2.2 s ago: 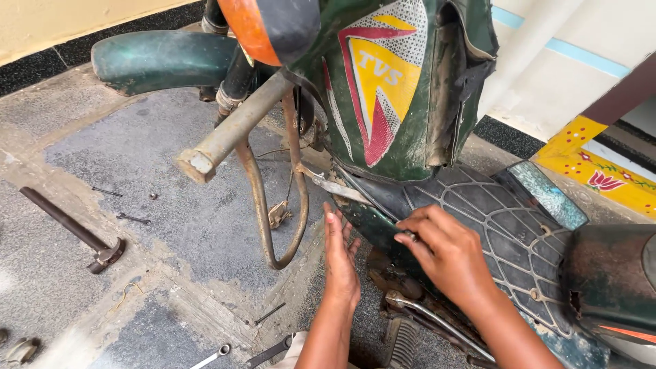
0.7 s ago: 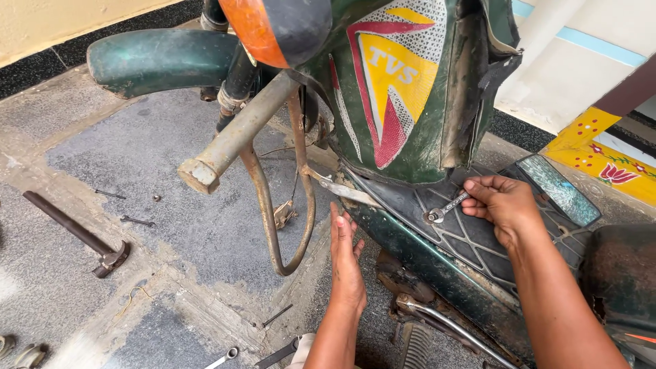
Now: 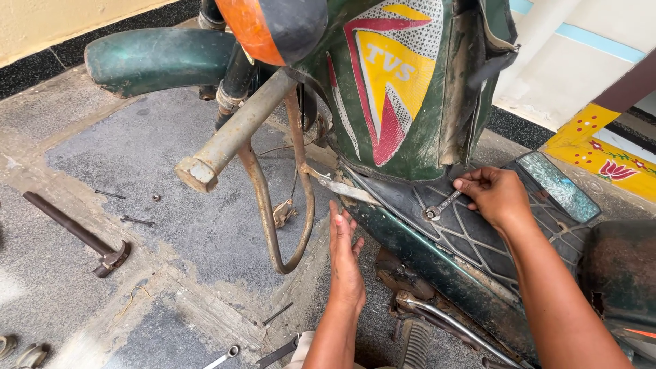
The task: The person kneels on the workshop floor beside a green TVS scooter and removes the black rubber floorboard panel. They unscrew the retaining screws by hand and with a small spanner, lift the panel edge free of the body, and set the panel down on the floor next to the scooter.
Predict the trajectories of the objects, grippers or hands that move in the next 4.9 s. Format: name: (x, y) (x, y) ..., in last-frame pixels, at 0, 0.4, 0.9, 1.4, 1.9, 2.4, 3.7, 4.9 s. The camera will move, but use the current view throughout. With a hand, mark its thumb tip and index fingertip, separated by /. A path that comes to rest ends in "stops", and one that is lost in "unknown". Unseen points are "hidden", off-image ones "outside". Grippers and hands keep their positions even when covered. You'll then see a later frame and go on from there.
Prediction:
small silver spanner: (447, 202) (448, 203) (452, 219) (453, 230) (440, 231) (426, 232) (457, 206) (464, 210)
right hand: (457, 183)/(460, 182) (457, 186)/(464, 186) (474, 217)/(486, 223) (469, 251)/(485, 247) (445, 248)/(456, 263) (419, 247)/(422, 276) (477, 197)/(471, 200) (482, 209)/(480, 202)

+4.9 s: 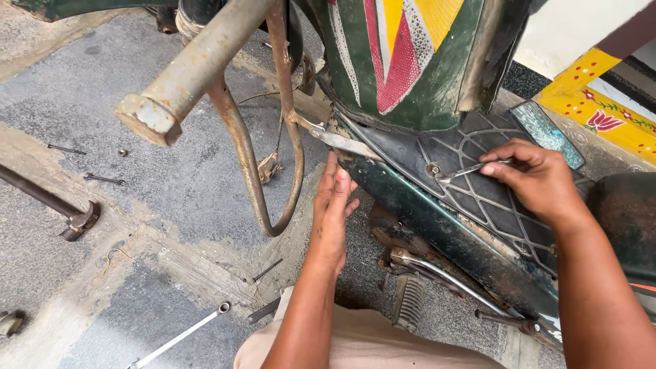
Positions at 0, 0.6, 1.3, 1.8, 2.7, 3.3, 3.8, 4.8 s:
small silver spanner: (466, 170) (473, 160) (459, 162) (455, 163) (443, 187) (475, 190) (458, 177) (452, 183)
left hand: (341, 173)/(332, 157) (341, 172)/(331, 157) (342, 173)/(332, 157) (341, 173)/(331, 158) (341, 176)/(330, 158) (314, 175)/(325, 159) (334, 177)/(332, 161) (346, 176)/(334, 157)
right hand: (486, 169)/(484, 161) (500, 161)/(496, 151) (475, 162)/(471, 151) (468, 165)/(468, 160) (446, 198)/(472, 217) (492, 196)/(489, 205) (473, 174)/(474, 175) (462, 189)/(473, 186)

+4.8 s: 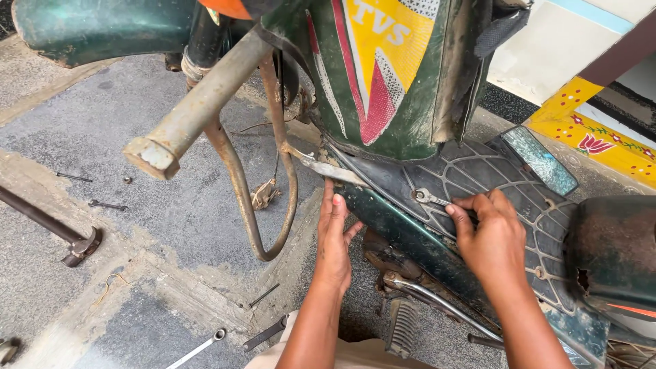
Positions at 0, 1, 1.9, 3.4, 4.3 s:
left hand: (337, 197)/(328, 177) (348, 201)/(315, 181) stops
right hand: (449, 208)/(461, 205) (454, 198)/(454, 191) (450, 209)/(452, 192) (456, 212)/(453, 199) (437, 249)/(474, 213)

